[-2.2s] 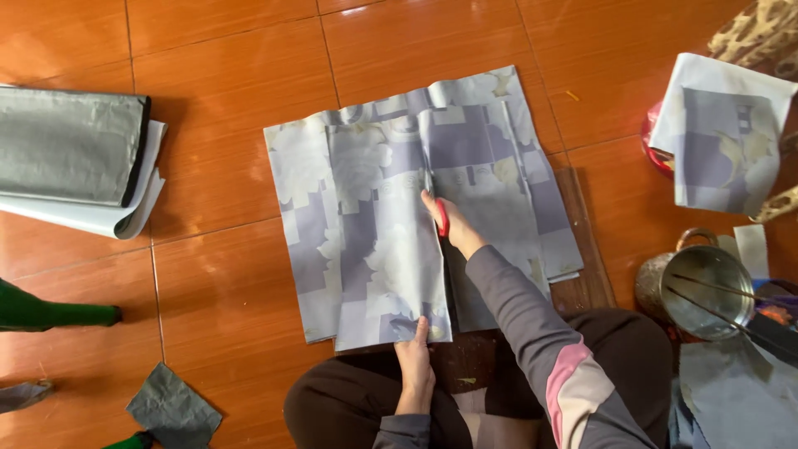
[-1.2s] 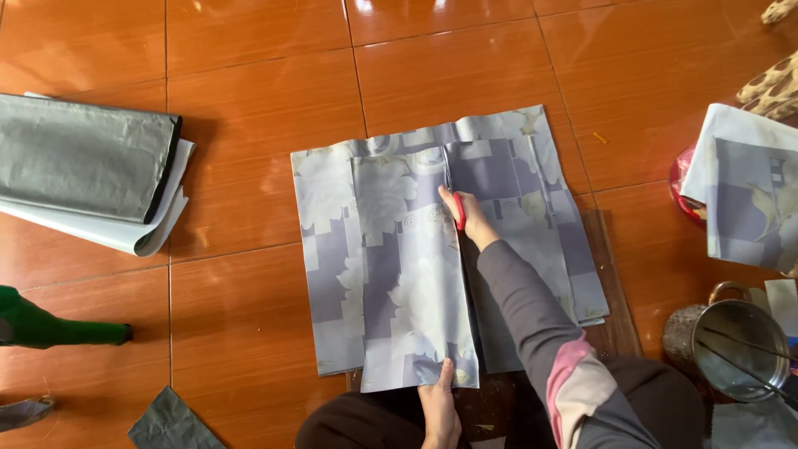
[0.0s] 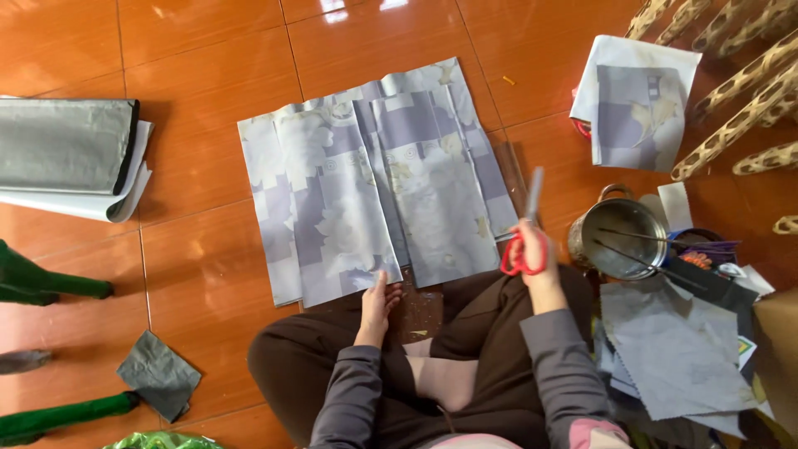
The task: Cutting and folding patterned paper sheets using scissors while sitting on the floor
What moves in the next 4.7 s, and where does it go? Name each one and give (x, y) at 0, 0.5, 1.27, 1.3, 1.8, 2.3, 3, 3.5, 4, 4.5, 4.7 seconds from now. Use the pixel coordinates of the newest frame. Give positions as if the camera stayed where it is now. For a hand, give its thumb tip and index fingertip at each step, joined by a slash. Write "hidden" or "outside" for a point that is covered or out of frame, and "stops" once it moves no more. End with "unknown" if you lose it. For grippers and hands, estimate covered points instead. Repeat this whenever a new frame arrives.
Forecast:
red-handled scissors: (527, 231) (519, 241) (493, 250) (491, 252) (489, 262) (486, 264) (487, 261) (556, 210) stops
long patterned paper strip: (434, 187) (435, 188) (428, 181) (428, 187) (405, 186) (183, 287) (166, 378) (185, 317) stops
folded patterned paper piece: (334, 202) (335, 204) (335, 204) (335, 204) (335, 204) (335, 204) (335, 204) (350, 211) (348, 209) (349, 208) (360, 203)
left hand: (383, 270)/(393, 282) (425, 279)/(412, 279) (423, 266)/(418, 251) (420, 266)/(416, 251) (395, 232)/(393, 231) (212, 346)/(209, 340) (221, 330)/(213, 324) (313, 266)/(299, 264) (334, 271)/(306, 271) (337, 266)/(327, 267) (357, 264)/(356, 250)
right hand: (521, 220)/(512, 230) (489, 228)/(489, 240) (483, 227)/(484, 240) (483, 229)/(485, 242) (491, 228)/(493, 239) (493, 227)/(495, 238) (480, 236)/(489, 241) (536, 208)/(545, 208) (500, 215)/(501, 215) (479, 236)/(479, 238) (469, 239)/(466, 246)

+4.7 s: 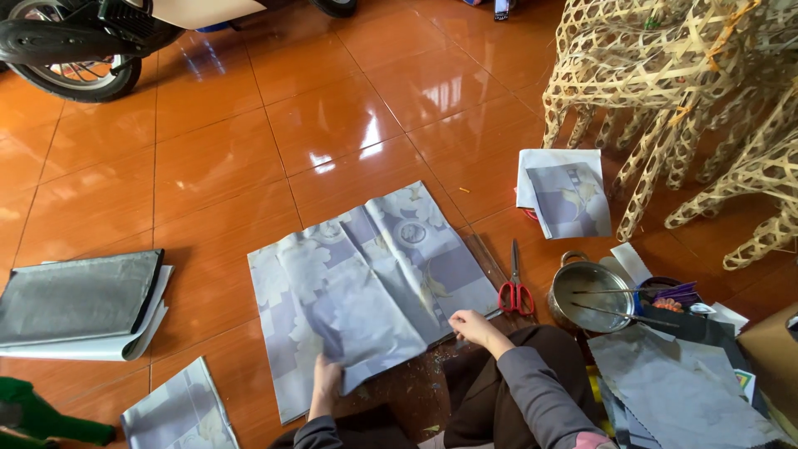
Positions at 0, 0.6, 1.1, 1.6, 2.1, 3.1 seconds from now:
large folded patterned paper sheet: (393, 274) (393, 274) (370, 287) (368, 290) (391, 275) (358, 285)
folded patterned paper piece: (349, 306) (433, 291) (501, 267) (489, 280) (479, 273) (479, 274)
left hand: (350, 362)/(349, 350) (341, 356)/(340, 357) (304, 374)/(273, 389) (292, 378)/(284, 382) (411, 334)/(403, 319) (300, 331)/(302, 318)
right hand: (449, 320)/(449, 328) (468, 323)/(468, 322) (489, 349)/(490, 354) (524, 322)/(532, 338) stops

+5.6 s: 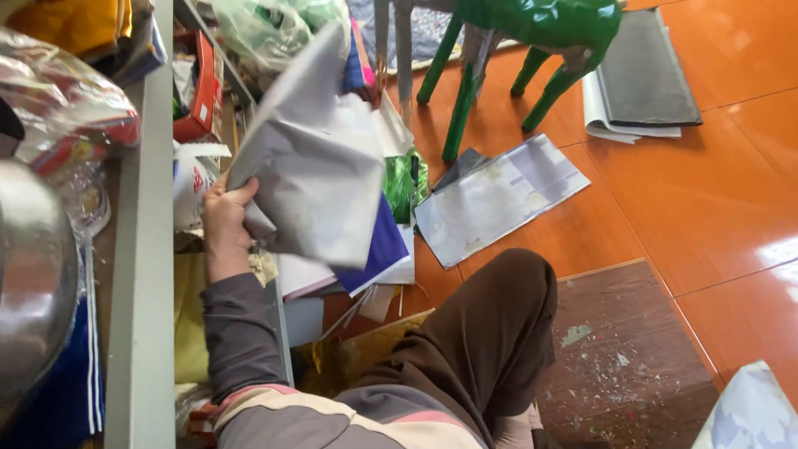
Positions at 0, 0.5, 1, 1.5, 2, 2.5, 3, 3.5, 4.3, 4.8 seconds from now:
red-handled scissors: outside outside outside outside outside (548, 417) (561, 393) (563, 392) (595, 389) (637, 383)
large folded patterned paper sheet: (312, 162) (335, 173) (391, 186) hidden hidden hidden hidden hidden hidden hidden
folded patterned paper piece: hidden outside (721, 413) (641, 355) (623, 342) (646, 356) (646, 369) (646, 374) (646, 381) (672, 387)
left hand: (265, 175)/(248, 161) (320, 227)/(298, 226) (556, 300)/(568, 299) (594, 315)/(585, 313) (583, 320)/(572, 318) (604, 358)/(585, 352) (602, 374)/(584, 369) (598, 380)/(580, 373) (612, 378)/(592, 376) (633, 379)/(614, 376)

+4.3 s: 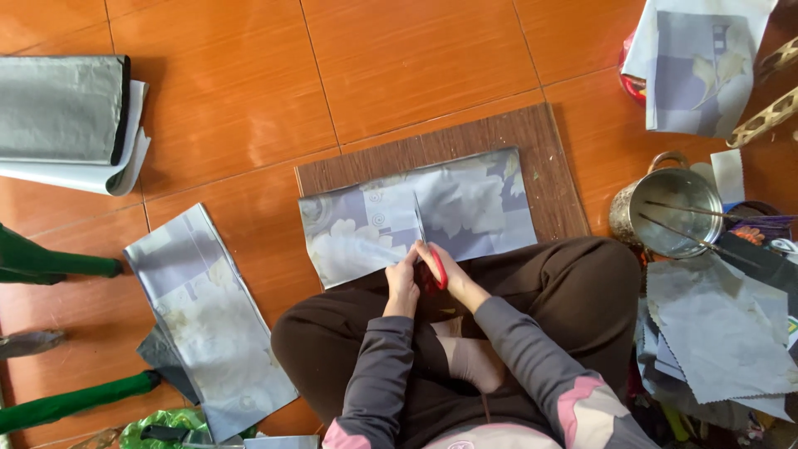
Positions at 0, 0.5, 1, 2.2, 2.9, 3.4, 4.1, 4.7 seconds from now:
red-handled scissors: (428, 249) (421, 215) (460, 192) (551, 169) (551, 169) (551, 169) (536, 161) (575, 158)
folded patterned paper piece: (418, 218) (421, 211) (488, 217) (488, 217) (488, 217) (488, 217) (479, 203) (453, 228)
square patterned paper piece: hidden hidden (356, 234) (569, 225) outside hidden hidden hidden
left hand: (418, 237)/(416, 250) (416, 231)/(415, 241) (408, 235)/(406, 241) (481, 310)/(472, 318) (465, 296)/(444, 302) (432, 286)/(433, 283) (442, 211)/(434, 200) (391, 230)/(392, 233)
right hand: (413, 237)/(414, 255) (400, 202)/(402, 222) (451, 201)/(461, 189) (599, 260)/(582, 274) outside (610, 250)/(612, 234) (516, 199)/(518, 175) (489, 205)/(491, 206)

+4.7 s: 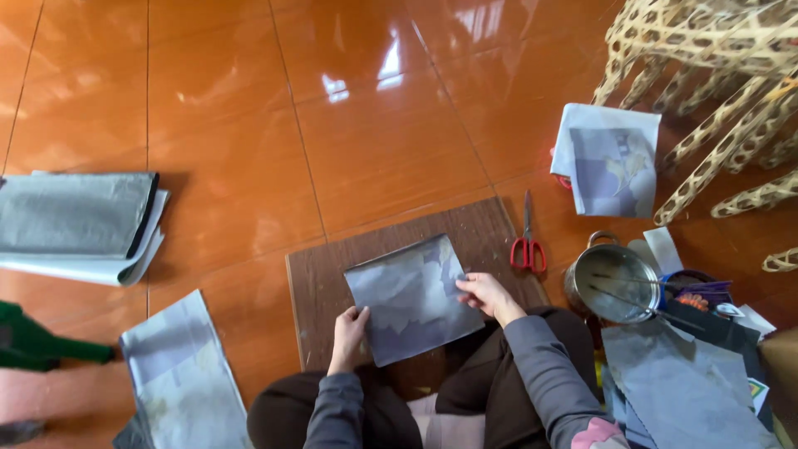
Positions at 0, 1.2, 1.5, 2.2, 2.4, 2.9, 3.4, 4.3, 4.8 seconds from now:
folded patterned paper piece: (414, 299) (397, 292) (395, 288) (394, 280) (395, 279) (404, 291) (404, 301) (386, 333) (392, 329)
left hand: (367, 308)/(369, 311) (367, 317)/(362, 321) (364, 314)/(360, 321) (393, 296)/(390, 277) (403, 303)/(390, 278) (379, 323)/(370, 290) (389, 336)/(385, 325) (384, 343)/(385, 335) (387, 339)/(387, 331)
right hand: (452, 281)/(455, 283) (446, 297)/(453, 301) (443, 287)/(451, 290) (442, 280)/(450, 282) (426, 276)/(431, 282) (435, 317)/(436, 307) (437, 304)/(439, 295) (517, 267)/(527, 253) (520, 256)/(537, 252)

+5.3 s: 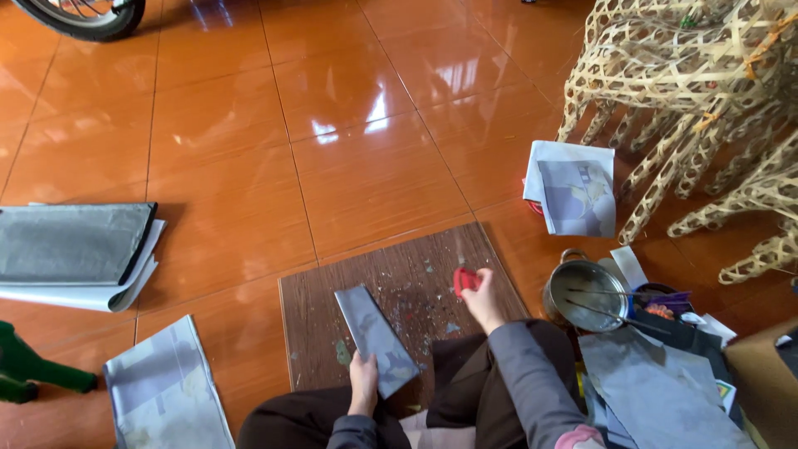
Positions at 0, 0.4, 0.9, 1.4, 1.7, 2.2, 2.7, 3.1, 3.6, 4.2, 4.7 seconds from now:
red-handled scissors: (464, 274) (431, 336) (443, 380) (442, 374) (446, 386) (437, 387) (430, 385) (423, 378) (427, 354) (416, 343) (409, 344)
folded patterned paper piece: (377, 339) (344, 325) (345, 320) (369, 335) (374, 343) (376, 346) (385, 346) (385, 343) (391, 332) (396, 333) (405, 342)
left hand: (372, 355)/(374, 349) (338, 345)/(341, 339) (339, 345)/(341, 342) (356, 359)/(356, 353) (358, 362)/(359, 358) (360, 361)/(361, 360) (368, 363)/(369, 363) (375, 359)/(377, 358) (388, 352)/(388, 353) (390, 349)/(383, 352) (387, 342)/(383, 344)
right hand: (465, 289)/(476, 272) (418, 340)/(412, 340) (415, 390)/(411, 380) (408, 388)/(421, 375) (429, 391)/(426, 386) (429, 398)/(429, 395) (422, 399)/(423, 397) (408, 392)/(392, 380) (399, 395)/(389, 375) (437, 397)/(429, 389) (465, 388)/(459, 387)

